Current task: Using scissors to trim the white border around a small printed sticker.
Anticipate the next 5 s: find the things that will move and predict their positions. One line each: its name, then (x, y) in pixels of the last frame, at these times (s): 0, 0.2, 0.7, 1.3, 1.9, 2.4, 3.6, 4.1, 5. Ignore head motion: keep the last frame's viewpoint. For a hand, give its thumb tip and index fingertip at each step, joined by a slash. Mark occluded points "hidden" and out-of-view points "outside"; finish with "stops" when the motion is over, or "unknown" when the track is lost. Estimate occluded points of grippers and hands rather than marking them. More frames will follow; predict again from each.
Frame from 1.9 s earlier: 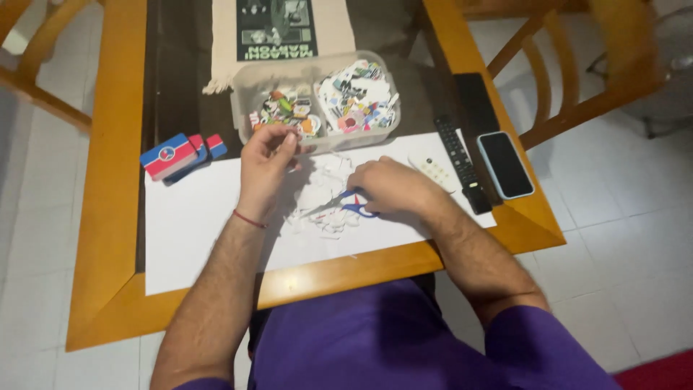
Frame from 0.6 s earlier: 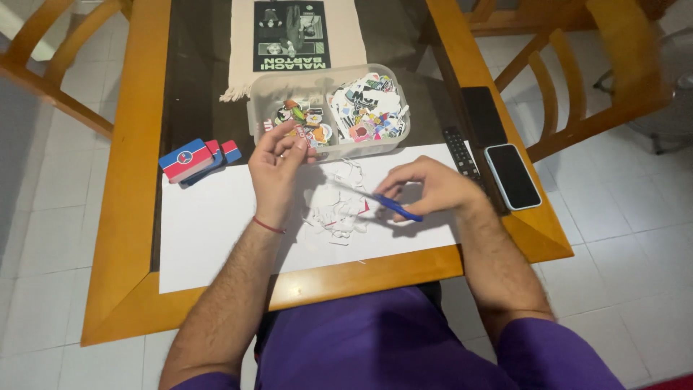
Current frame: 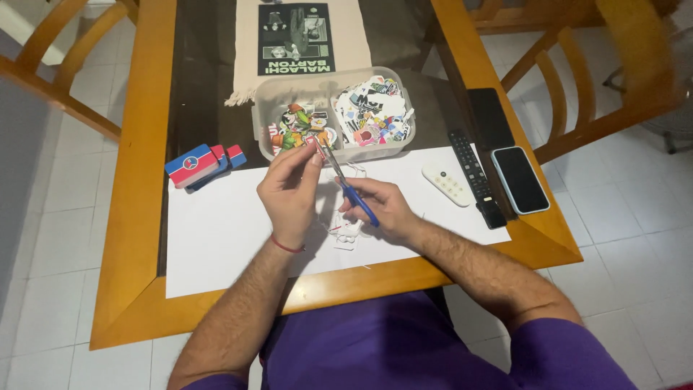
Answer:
small red sticker with white lettering: (315, 143) (312, 141) (314, 146) (316, 148) (317, 150) (318, 151) (318, 152) (320, 152) (324, 154)
left hand: (319, 157)/(312, 144) (318, 156)/(307, 141) (320, 158)/(292, 136) (313, 155)/(294, 146) (315, 157)/(298, 153) (316, 159)/(300, 155) (316, 159)/(299, 155) (317, 159)/(301, 156) (323, 161)/(308, 156)

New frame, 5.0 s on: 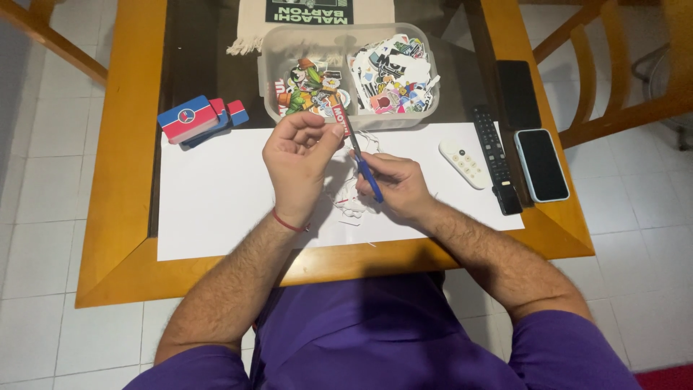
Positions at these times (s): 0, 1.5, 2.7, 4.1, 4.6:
blue-handled scissors: (361, 159) (404, 146) (362, 163) (361, 166) (398, 151)
small red sticker with white lettering: (340, 119) (341, 128) (311, 122) (313, 126) (357, 142)
left hand: (339, 127)/(321, 120) (339, 131)/(340, 121) (321, 122)/(311, 109) (323, 124)/(312, 111) (356, 149)/(347, 122)
right hand: (356, 184)/(355, 153) (415, 179)/(392, 149) (367, 192)/(359, 161) (364, 192)/(357, 162) (391, 191)/(385, 151)

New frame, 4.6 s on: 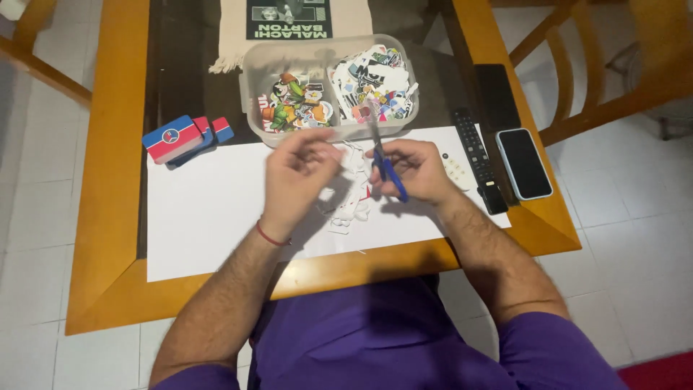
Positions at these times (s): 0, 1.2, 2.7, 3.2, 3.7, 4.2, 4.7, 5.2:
blue-handled scissors: (381, 155) (381, 152) (394, 131) (373, 155) (376, 162) (350, 167) stops
small red sticker with white lettering: (340, 148) (358, 183) (369, 160) (326, 140) (311, 131) (314, 127) (311, 122) (311, 122)
left hand: (339, 156)/(329, 129) (448, 328)/(443, 318) (370, 163)/(366, 158) (324, 143)/(320, 136) (307, 133)/(301, 125) (314, 133)/(293, 119) (308, 131)/(303, 121) (311, 131)/(303, 120)
right hand: (376, 194)/(369, 156) (368, 185)/(370, 152) (369, 158)/(380, 135) (364, 181)/(371, 140) (366, 175)/(371, 137) (353, 198)/(344, 163) stops

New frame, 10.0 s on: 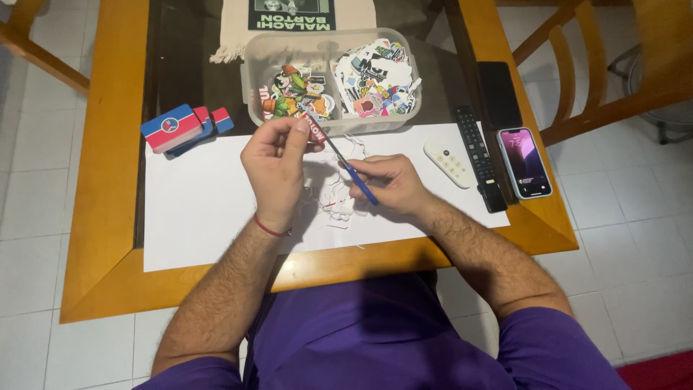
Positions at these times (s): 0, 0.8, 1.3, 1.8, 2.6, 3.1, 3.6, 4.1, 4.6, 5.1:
blue-handled scissors: (349, 167) (350, 167) (356, 166) (383, 143) (380, 136) (369, 146) (370, 146) (391, 129) (386, 127) (381, 130)
small red sticker with white lettering: (314, 129) (319, 135) (319, 135) (372, 176) (370, 184) (364, 192) (365, 192) (371, 177) (367, 159) (366, 158)
left hand: (302, 121)/(306, 121) (311, 124)/(312, 125) (309, 124)/(311, 125) (370, 175)/(369, 177) (436, 294)/(440, 301) unknown
right hand: (348, 194)/(341, 162) (348, 194)/(342, 162) (353, 195)/(350, 162) (366, 177)/(371, 142) (369, 175)/(371, 142) (360, 180)/(361, 146) (362, 181)/(363, 147) (369, 164)/(376, 131) (365, 158)/(374, 125) (363, 159)/(371, 125)

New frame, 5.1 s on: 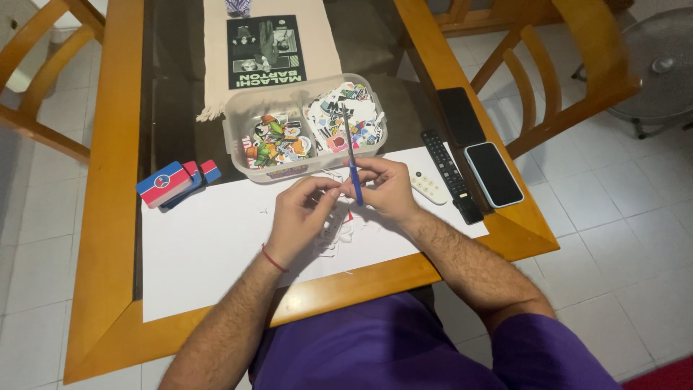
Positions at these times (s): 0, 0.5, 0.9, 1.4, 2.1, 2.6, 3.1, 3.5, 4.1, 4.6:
blue-handled scissors: (352, 163) (354, 162) (353, 163) (351, 164) (350, 165) (353, 163) (354, 162) (353, 163) (350, 164) (334, 185)
small red sticker with white lettering: (342, 190) (341, 189) (341, 188) (340, 191) (339, 191) (337, 188) (335, 186) (335, 185) (332, 182) (308, 174)
left hand: (337, 190)/(338, 184) (338, 192)/(339, 186) (338, 190)/(337, 184) (338, 190)/(338, 185) (338, 191)/(339, 187) (333, 187)/(334, 185) (332, 187)/(333, 185) (331, 187)/(332, 186) (328, 184)/(329, 184) (304, 173)/(307, 175)
right hand: (339, 191)/(343, 160) (340, 190)/(344, 159) (339, 190)/(343, 158) (339, 192)/(343, 161) (339, 192)/(342, 162) (341, 191)/(344, 160) (342, 190)/(345, 160) (342, 190)/(345, 160) (341, 194)/(344, 162) (338, 211)/(327, 187)

